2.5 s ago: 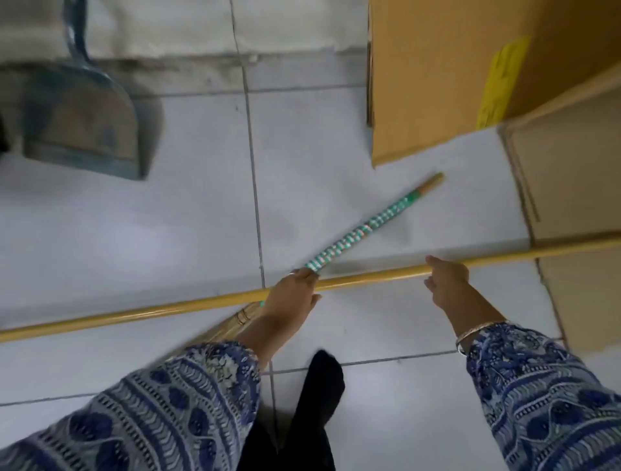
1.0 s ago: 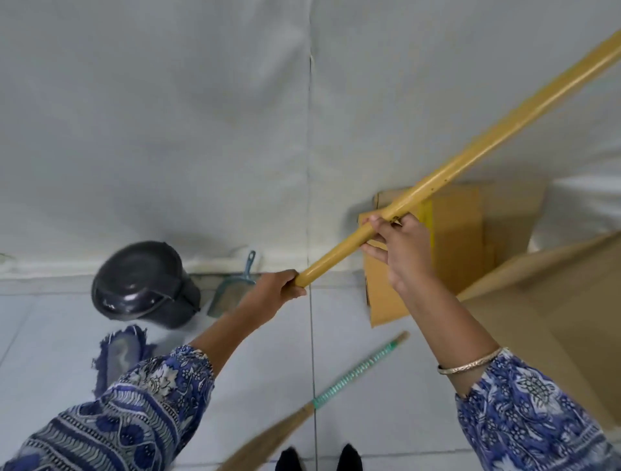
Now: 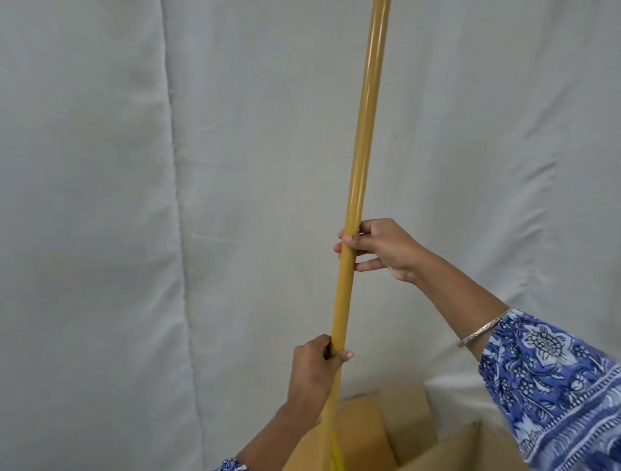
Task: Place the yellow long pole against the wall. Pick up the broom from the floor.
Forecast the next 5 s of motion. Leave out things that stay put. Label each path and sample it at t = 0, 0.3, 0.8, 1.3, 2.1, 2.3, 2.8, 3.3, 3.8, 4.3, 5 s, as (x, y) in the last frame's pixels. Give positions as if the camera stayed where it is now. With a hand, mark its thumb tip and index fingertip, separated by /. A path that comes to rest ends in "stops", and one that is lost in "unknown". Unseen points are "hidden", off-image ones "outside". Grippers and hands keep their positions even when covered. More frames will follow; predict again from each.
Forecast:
dust mop with long yellow pole: (343, 286) (442, 304) (453, 307) (451, 310) (430, 301) (426, 300) (423, 308) (411, 305) (414, 305) outside outside
left hand: (359, 350)/(342, 362) (451, 346)/(440, 356) (460, 340)/(454, 344) (454, 345)/(454, 346) (435, 329)/(433, 329) (432, 329)/(429, 329) (429, 337)/(427, 337) (418, 339)/(417, 338) (423, 341)/(414, 338) (385, 360)/(370, 358) outside
right hand: (349, 237)/(345, 236) (441, 250)/(434, 248) (453, 273)/(446, 271) (450, 285)/(447, 283) (429, 272)/(426, 271) (425, 273)/(422, 273) (421, 281)/(418, 281) (412, 285)/(406, 285) (414, 286)/(412, 287) (410, 282)/(422, 271) outside

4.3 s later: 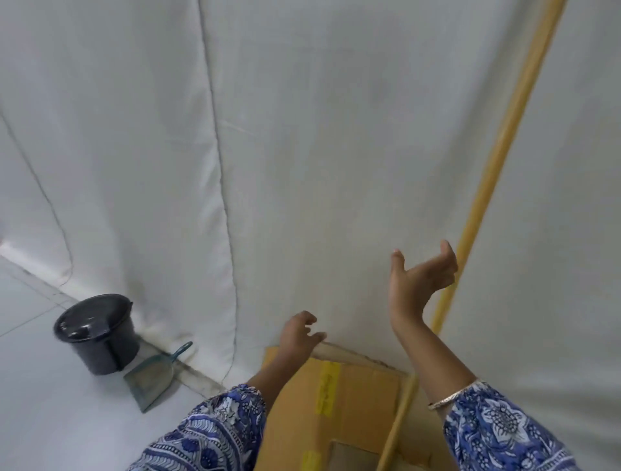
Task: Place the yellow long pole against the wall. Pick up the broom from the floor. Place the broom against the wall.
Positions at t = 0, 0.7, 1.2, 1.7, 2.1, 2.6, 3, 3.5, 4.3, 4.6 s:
straw broom with green striped handle: hidden outside outside outside outside (141, 392) (185, 364) outside outside outside
left hand: (325, 334)/(314, 322) (72, 402)/(72, 398) outside outside outside (133, 401)/(137, 396) (190, 389)/(190, 381) outside outside outside
right hand: (398, 253)/(441, 246) (193, 365)/(209, 360) outside outside outside (197, 363)/(194, 364) (237, 324)/(235, 321) (452, 458)/(456, 449) outside outside

